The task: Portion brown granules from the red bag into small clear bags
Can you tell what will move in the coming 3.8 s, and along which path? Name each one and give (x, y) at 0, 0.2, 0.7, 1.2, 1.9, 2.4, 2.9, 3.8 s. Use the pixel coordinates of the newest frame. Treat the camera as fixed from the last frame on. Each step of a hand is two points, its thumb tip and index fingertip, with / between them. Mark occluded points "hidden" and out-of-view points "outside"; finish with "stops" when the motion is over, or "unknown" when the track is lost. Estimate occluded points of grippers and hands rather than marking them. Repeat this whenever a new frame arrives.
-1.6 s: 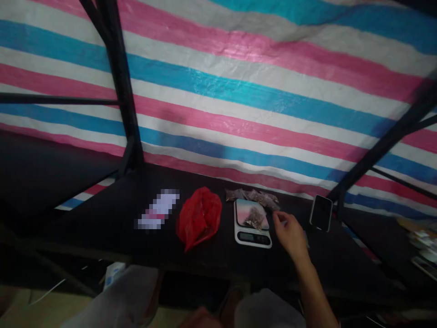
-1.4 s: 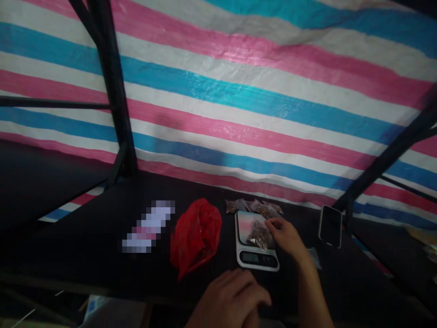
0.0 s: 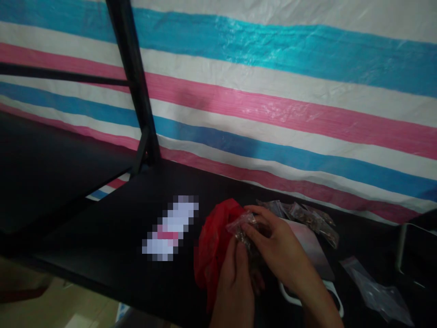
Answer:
red plastic bag of granules: (215, 248) (215, 248) (226, 237) (220, 231) (228, 238) (227, 243) (223, 244) (223, 244)
small clear zip bag: (244, 231) (243, 232) (257, 229) (226, 245) (245, 239) (237, 234) (236, 234) (233, 241)
right hand: (243, 222)/(239, 208) (241, 219)/(237, 206) (251, 222)/(246, 208) (232, 233)/(217, 230) (258, 244)/(237, 218) (245, 242)/(233, 218) (246, 234)/(234, 224) (241, 238)/(232, 235)

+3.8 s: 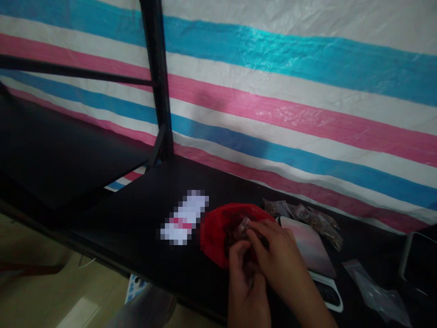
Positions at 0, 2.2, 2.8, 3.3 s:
small clear zip bag: (241, 233) (302, 244) (302, 244) (320, 249)
right hand: (249, 230)/(240, 228) (341, 230)/(326, 228) (327, 229)/(317, 228) (336, 240)/(330, 230)

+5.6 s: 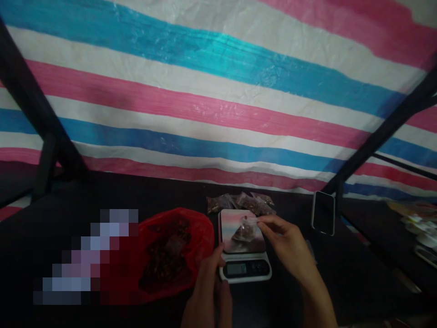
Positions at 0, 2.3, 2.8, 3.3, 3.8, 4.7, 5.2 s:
small clear zip bag: (246, 231) (237, 233) (207, 253) (193, 248) (174, 244) (257, 207) (262, 211)
small clear zip bag: (305, 254) (305, 254) (305, 254) (305, 254) (305, 254) (305, 254) (289, 239)
right hand: (257, 222)/(254, 225) (245, 219)/(245, 210) (212, 234)/(215, 216) (192, 229)/(200, 212) (163, 240)/(175, 216) (259, 209)/(260, 206) (285, 237)/(288, 233)

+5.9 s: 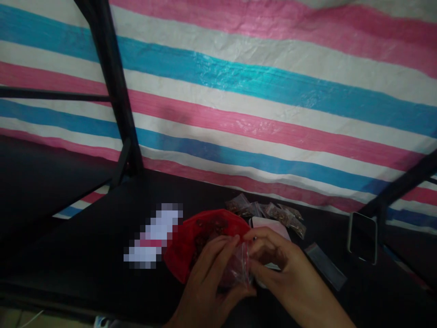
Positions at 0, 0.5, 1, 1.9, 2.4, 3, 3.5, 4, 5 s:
small clear zip bag: (238, 267) (162, 252) (194, 288) (184, 252) (205, 247) (196, 245) (197, 255) (178, 248) (191, 245)
small clear scoop cup: (215, 240) (216, 240) (222, 249) (215, 242) (218, 241) (226, 225) (231, 235) (234, 279) (232, 239)
left hand: (248, 280)/(239, 238) (170, 251)/(176, 232) (189, 260)/(206, 268) (179, 235)/(189, 240) (208, 252)/(209, 228) (204, 241)/(199, 228) (206, 262)/(197, 239) (192, 252)/(180, 232) (208, 249)/(197, 230)
right hand: (241, 259)/(241, 242) (215, 245)/(210, 233) (236, 256)/(215, 243) (218, 250)/(209, 236) (227, 248)/(206, 237) (231, 234)/(213, 222) (244, 246)/(223, 235) (248, 280)/(223, 272) (241, 250)/(224, 238)

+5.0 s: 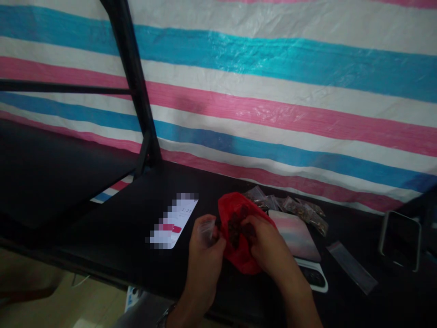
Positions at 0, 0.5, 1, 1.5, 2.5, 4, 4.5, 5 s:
red plastic bag of granules: (241, 231) (241, 231) (241, 231) (241, 231) (241, 231) hidden (255, 244) (248, 249)
small clear zip bag: (208, 232) (201, 227) (195, 222) (212, 231) (206, 226) hidden (214, 233) (206, 232)
small clear scoop cup: (247, 230) (240, 222) (237, 218) (241, 212) (228, 209) (247, 230) (255, 234) (246, 277)
left hand: (225, 238)/(214, 219) (222, 234)/(209, 213) (213, 227)/(202, 209) (222, 227)/(219, 219) (215, 219)/(213, 213) unknown
right hand: (257, 242)/(239, 229) (242, 234)/(230, 219) (235, 229)/(230, 213) (241, 222)/(237, 203) (233, 215)/(219, 206) (257, 238)/(240, 230) (265, 242)/(245, 226) (258, 298)/(231, 277)

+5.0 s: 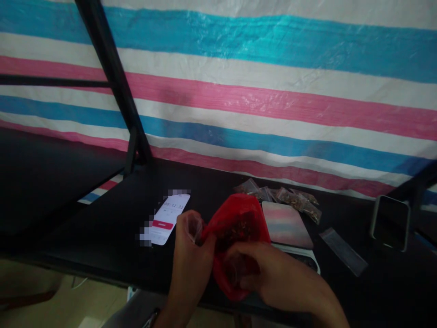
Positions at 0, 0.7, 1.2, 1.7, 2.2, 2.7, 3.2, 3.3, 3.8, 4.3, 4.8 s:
red plastic bag of granules: (237, 241) (237, 243) (228, 241) (220, 236) (220, 239) (220, 239) (220, 239) (220, 239) (221, 241) (224, 236) (224, 237)
small clear zip bag: (195, 227) (197, 238) (186, 233) (181, 225) (187, 234) (203, 232) (204, 235) (200, 233) (195, 236) (191, 232) (192, 231)
small clear scoop cup: (237, 269) (245, 237) (237, 236) (234, 230) (229, 221) (221, 227) (209, 231) (208, 229) (230, 224) (240, 225) hidden
left hand: (211, 229)/(200, 219) (213, 252)/(204, 232) (202, 237)/(196, 222) (201, 230)/(192, 214) (202, 232)/(193, 214) (213, 233)/(212, 222) (213, 239)/(211, 219) (211, 233)/(209, 220) (208, 237)/(211, 225) (210, 237)/(207, 227) (212, 240)/(208, 228)
right hand: (249, 287)/(222, 270) (259, 247)/(235, 231) (241, 245)/(227, 226) (232, 240)/(218, 224) (223, 232)/(219, 218) (224, 237)/(214, 219) (217, 234)/(192, 234) (219, 230)/(196, 225) (242, 234)/(230, 222) (250, 228)/(241, 218) (249, 231)/(240, 222)

